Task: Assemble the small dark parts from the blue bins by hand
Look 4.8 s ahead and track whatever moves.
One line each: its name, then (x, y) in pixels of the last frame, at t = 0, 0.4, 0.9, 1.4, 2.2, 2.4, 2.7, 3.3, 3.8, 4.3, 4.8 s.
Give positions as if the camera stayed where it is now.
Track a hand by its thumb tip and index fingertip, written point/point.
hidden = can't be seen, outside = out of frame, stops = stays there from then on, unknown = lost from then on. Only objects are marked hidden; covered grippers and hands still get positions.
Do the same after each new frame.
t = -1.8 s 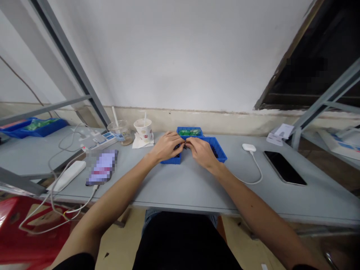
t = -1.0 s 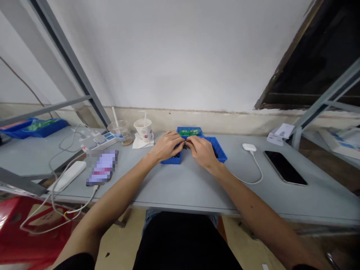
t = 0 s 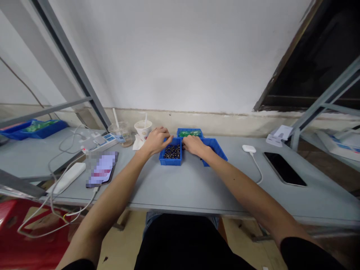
left hand: (174, 137)/(170, 142) (178, 139)/(175, 143) (185, 148)/(185, 145) (188, 147)/(184, 147) (186, 147)/(186, 148) (186, 146)/(186, 147) (187, 146)/(187, 147) (185, 146)/(185, 147) (177, 142)/(175, 145) (176, 141)/(175, 144) (187, 149)/(183, 148)

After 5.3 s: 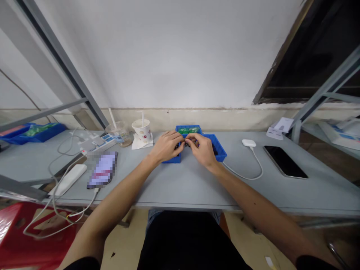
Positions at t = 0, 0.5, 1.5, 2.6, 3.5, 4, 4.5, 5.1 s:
left hand: (184, 142)/(183, 144) (181, 144)/(180, 147) (182, 143)/(180, 146) (182, 143)/(181, 145) (183, 142)/(182, 145) (173, 140)/(172, 144) (174, 137)/(172, 141) (178, 139)/(179, 138)
right hand: (187, 139)/(185, 140) (187, 141)/(181, 142) (186, 142)/(184, 143) (186, 143)/(183, 144) (186, 142)/(184, 144) (187, 141)/(186, 144) (184, 143)/(182, 143) (188, 147)/(185, 146)

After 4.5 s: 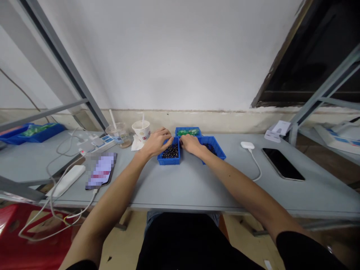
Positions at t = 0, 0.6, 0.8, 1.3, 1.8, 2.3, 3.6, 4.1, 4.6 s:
left hand: (174, 138)/(172, 142) (178, 141)/(179, 140) (185, 147)/(184, 146) (185, 147)/(186, 145) (185, 144)/(184, 143) (185, 146)/(181, 144) (183, 145)/(186, 145) stops
right hand: (184, 145)/(181, 144) (187, 149)/(185, 148) (188, 150)/(185, 150) (189, 145)/(186, 146) (186, 142)/(186, 142) (186, 144)/(182, 145) (185, 143)/(187, 149) (187, 143)/(183, 144) (186, 144)/(185, 148)

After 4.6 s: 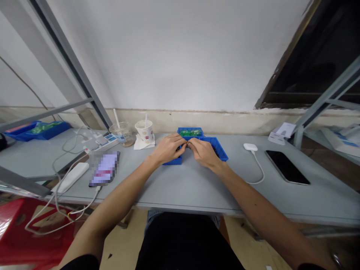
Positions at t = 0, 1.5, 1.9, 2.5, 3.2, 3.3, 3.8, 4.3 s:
small dark part: hidden hidden (185, 143) (189, 145) (189, 145) (189, 145) (194, 137) hidden
left hand: (186, 145)/(186, 146) (178, 140)/(183, 138) (182, 144)/(185, 143) (187, 148)/(189, 148) (187, 147)/(189, 147) (187, 147)/(189, 147) (180, 141)/(180, 144) (177, 137)/(175, 139)
right hand: (188, 144)/(187, 148) (186, 144)/(184, 146) (189, 145)/(185, 146) (190, 146)/(187, 146) (190, 147)/(187, 149) (190, 147)/(188, 151) (194, 138)/(192, 143) (187, 143)/(186, 144)

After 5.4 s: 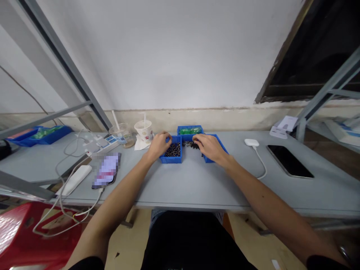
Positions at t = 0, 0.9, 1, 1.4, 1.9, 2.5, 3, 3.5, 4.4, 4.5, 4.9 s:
small dark part: (193, 140) (188, 140) (188, 140) (187, 141) (187, 141) (186, 140) (187, 141) (187, 141) hidden hidden hidden
left hand: (170, 139)/(172, 140) (186, 143)/(188, 143) (186, 143)/(188, 144) (185, 143)/(187, 144) (186, 144)/(186, 145) (185, 142)/(185, 143) (186, 143)/(187, 145) (185, 143)/(186, 144) (175, 135)/(169, 143) (176, 135)/(170, 143) (184, 142)/(183, 143)
right hand: (196, 141)/(192, 141) (191, 141)/(188, 144) (191, 141)/(188, 144) (191, 142)/(186, 144) (189, 142)/(187, 146) (189, 142)/(185, 142) (188, 142)/(189, 148) (188, 143)/(187, 145) (186, 145)/(186, 145) (187, 144)/(186, 145) (191, 147)/(189, 147)

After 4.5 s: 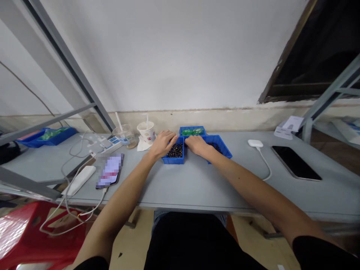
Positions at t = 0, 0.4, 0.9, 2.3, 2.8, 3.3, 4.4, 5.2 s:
left hand: (178, 137)/(173, 144) (186, 144)/(185, 144) (188, 148)/(188, 149) (188, 145)/(188, 148) (187, 145)/(187, 146) (188, 144)/(189, 145) (178, 137)/(177, 141) (188, 146)/(189, 145)

